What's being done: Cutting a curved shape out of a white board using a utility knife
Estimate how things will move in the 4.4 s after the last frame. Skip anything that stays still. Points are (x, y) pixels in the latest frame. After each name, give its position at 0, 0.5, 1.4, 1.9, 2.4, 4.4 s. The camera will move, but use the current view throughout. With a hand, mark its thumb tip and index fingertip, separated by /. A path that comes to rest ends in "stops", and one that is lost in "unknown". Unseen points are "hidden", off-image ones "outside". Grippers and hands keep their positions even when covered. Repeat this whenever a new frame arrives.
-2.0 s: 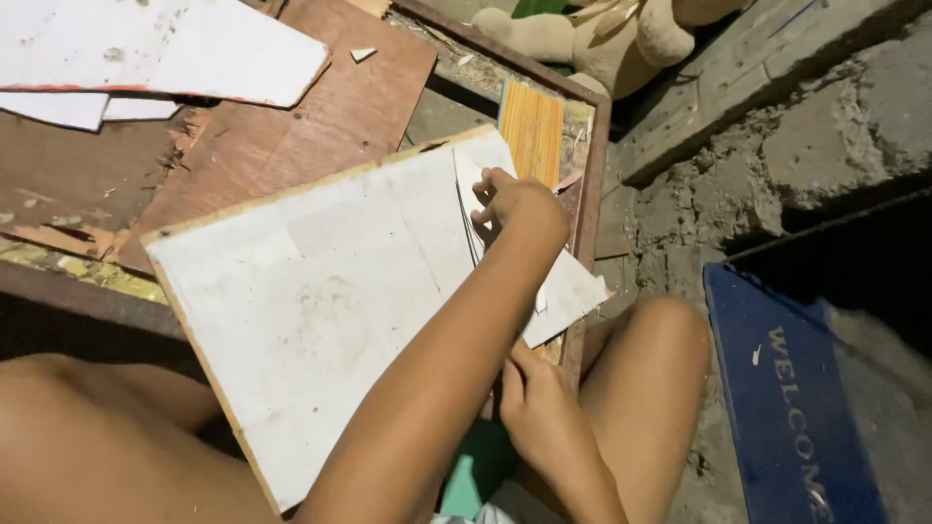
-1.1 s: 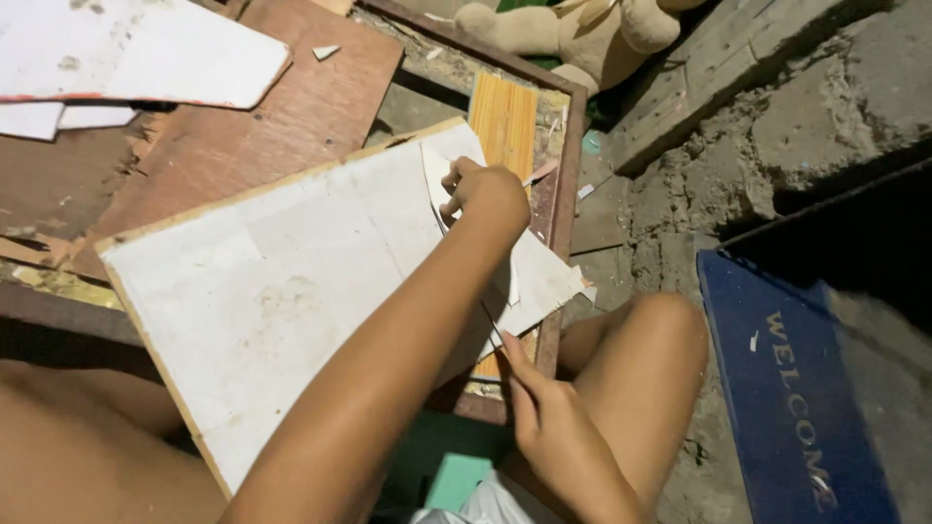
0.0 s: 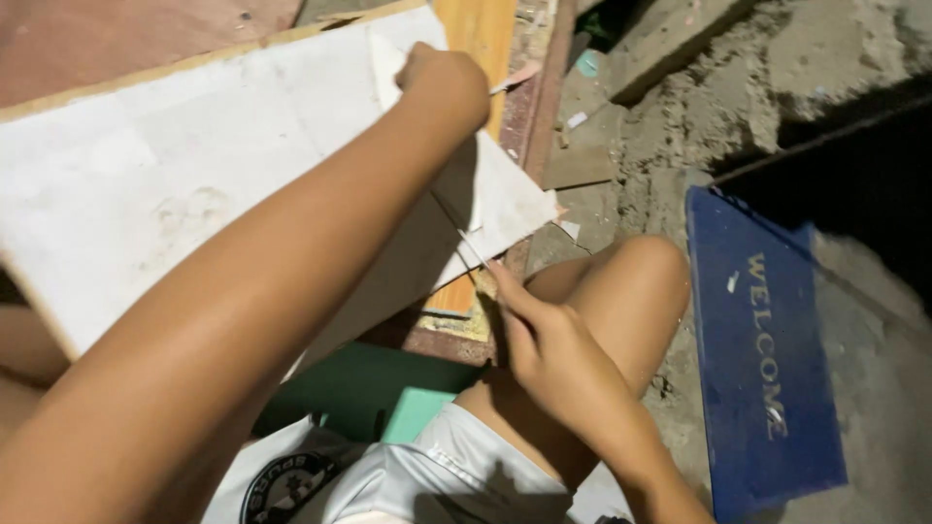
leaf-shaped white cutout: (393, 87) (388, 75) (391, 82) (388, 82) (389, 81) (464, 150)
red-handled serrated knife: (484, 263) (513, 275) (547, 324) (518, 295) (500, 280) (528, 259)
left hand: (445, 122)/(455, 121) (435, 115)/(450, 119) (449, 117)/(457, 108) (451, 124)/(451, 119) (455, 123)/(495, 91) (465, 96)/(464, 98)
right hand: (517, 326)/(492, 268) (555, 344)/(518, 275) (558, 371)/(547, 279) (551, 374)/(529, 304) (534, 362)/(510, 281) (581, 341)/(536, 261)

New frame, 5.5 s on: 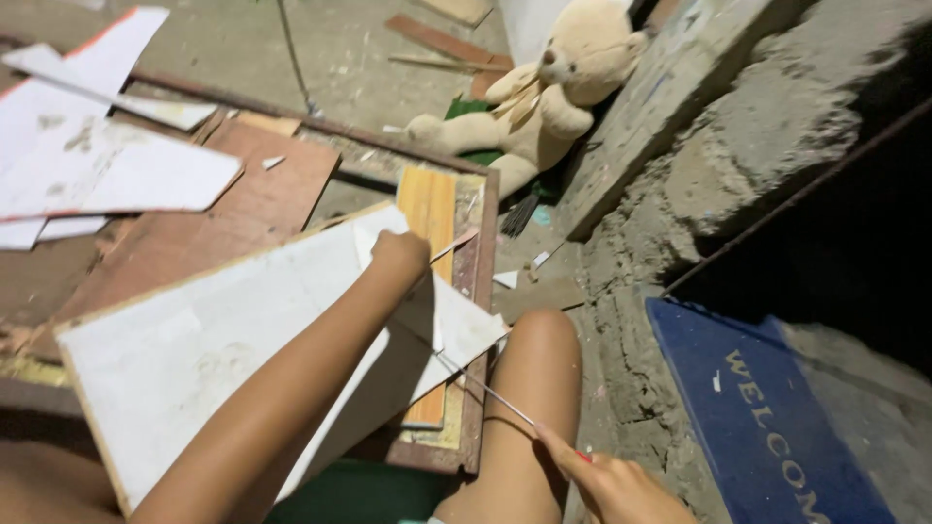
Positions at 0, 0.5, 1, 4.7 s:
large white board with brown edges: (269, 342) (269, 342) (269, 342) (295, 366)
leaf-shaped white cutout: (367, 253) (365, 254) (368, 254) (140, 207)
red-handled serrated knife: (533, 424) (530, 430) (515, 409) hidden
left hand: (408, 295)/(418, 262) (414, 280)/(421, 262) (408, 274)/(418, 272) (329, 258)/(289, 217)
right hand: (543, 513)/(533, 421) (591, 508)/(530, 428) (560, 474)/(515, 409) unknown

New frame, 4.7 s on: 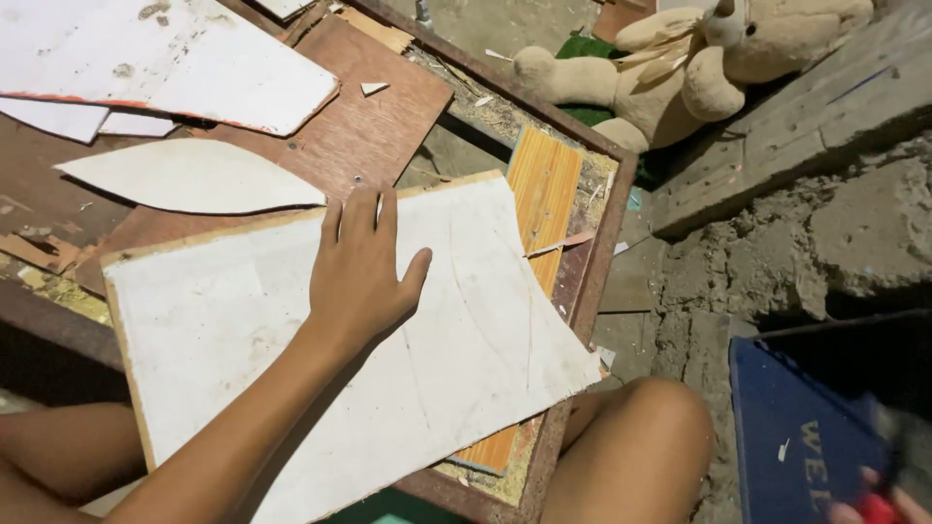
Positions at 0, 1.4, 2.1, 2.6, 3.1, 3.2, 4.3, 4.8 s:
large white board with brown edges: (357, 357) (310, 393) (292, 360) (285, 357) (282, 345) (283, 346) (283, 343) (287, 339)
red-handled serrated knife: hidden (708, 332) (623, 364) (571, 350) (538, 373) (543, 373) hidden (594, 419)
left hand: (426, 253)/(391, 189) (436, 276)/(418, 243) (439, 251)/(413, 249) (441, 238)/(429, 245) (442, 235)/(426, 245) (442, 236)/(426, 246) (440, 233)/(430, 241) (469, 233)/(456, 237)

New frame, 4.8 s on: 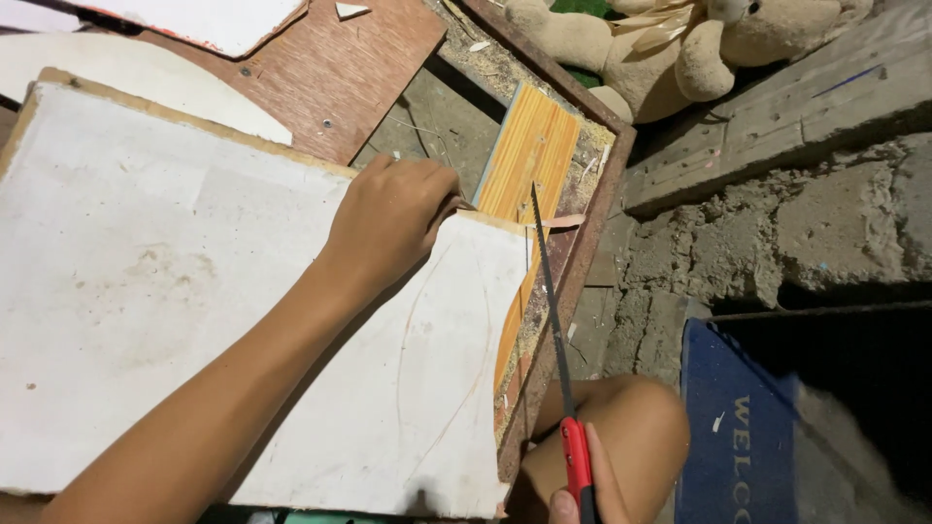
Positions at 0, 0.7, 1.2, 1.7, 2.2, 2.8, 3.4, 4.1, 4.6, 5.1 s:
large white board with brown edges: (233, 306) (217, 316) (216, 315) (214, 313) (206, 308) (201, 310) (204, 309) (204, 323) (206, 305) (208, 306)
red-handled serrated knife: (569, 408) (527, 374) (480, 334) (477, 321) (476, 295) (448, 266) (444, 247) (438, 236) (486, 278) (473, 311)
left hand: (453, 200)/(438, 204) (425, 189)/(397, 212) (409, 180)/(391, 191) (406, 182)/(388, 204) (396, 182)/(393, 210) (398, 177)/(389, 203) (405, 179)/(392, 205) (396, 177)/(395, 204) (382, 187)/(393, 205) (387, 177)/(391, 204)
right hand: (566, 486)/(587, 427) (529, 467)/(552, 394) (488, 407)/(501, 341) (489, 392)/(492, 329) (484, 361)/(494, 308) (455, 334)/(469, 283) (454, 315)/(462, 262) (447, 290)/(458, 240) (485, 350)/(506, 289) (478, 383)/(489, 319)

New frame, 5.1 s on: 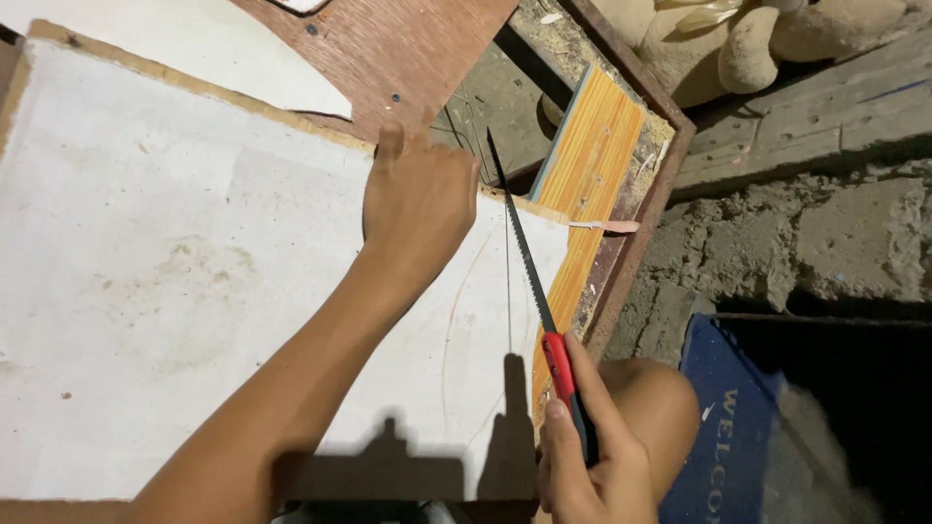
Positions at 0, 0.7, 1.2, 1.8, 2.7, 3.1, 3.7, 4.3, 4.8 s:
large white board with brown edges: (259, 291) (259, 293) (296, 302) (283, 321) (264, 326) (267, 329) (267, 330) (265, 331) (270, 325)
red-handled serrated knife: (549, 323) (575, 309) (599, 287) (546, 290) (526, 276) (547, 286) (544, 274) (533, 291) (529, 246)
left hand: (456, 166)/(452, 193) (473, 166)/(453, 188) (471, 146)/(476, 154) (477, 167)/(456, 149) (466, 162)/(455, 142) (472, 168)/(455, 148) (474, 168)/(455, 151) (477, 167)/(455, 146) (476, 168)/(456, 140)
right hand: (554, 400)/(563, 332) (580, 385)/(597, 311) (594, 362)/(621, 292) (566, 361)/(563, 299) (540, 347)/(547, 289) (560, 361)/(571, 301) (552, 343)/(562, 286) (545, 367)/(554, 304) (539, 311)/(544, 261)

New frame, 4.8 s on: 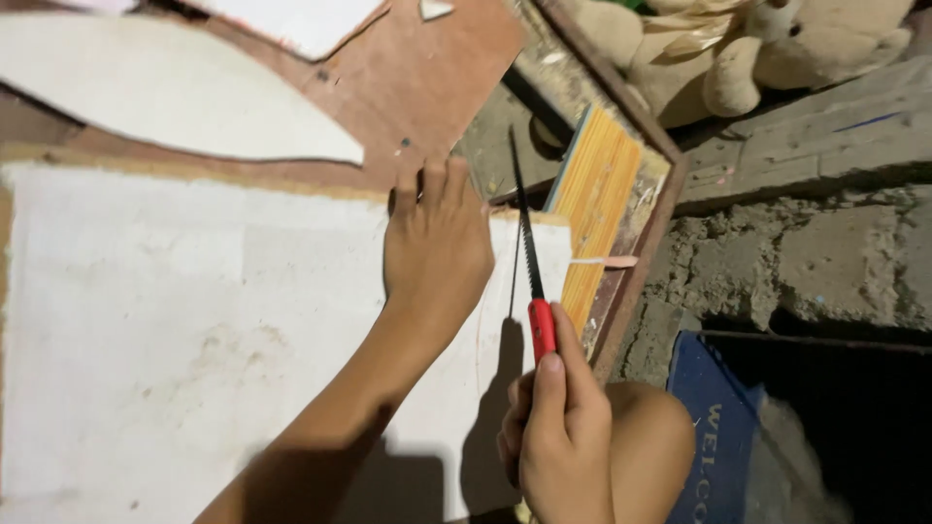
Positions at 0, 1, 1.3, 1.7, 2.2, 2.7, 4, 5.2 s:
large white board with brown edges: (277, 371) (261, 375) (268, 379) (272, 381) (279, 371) (307, 362) (281, 368) (331, 416)
red-handled serrated knife: (537, 294) (568, 299) (550, 351) (548, 349) (537, 278) (562, 267) (552, 328) (735, 284)
left hand: (483, 212)/(462, 182) (483, 209)/(462, 191) (483, 212)/(460, 187) (483, 212)/(460, 187) (482, 210)/(465, 197) (468, 217)/(461, 200) (483, 213)/(458, 180) (512, 254)/(517, 242)
right hand: (549, 362)/(551, 307) (580, 370)/(588, 313) (568, 431)/(572, 368) (566, 422)/(566, 359) (550, 326)/(543, 281) (579, 322)/(574, 266) (569, 383)/(561, 333) (723, 374)/(688, 333)

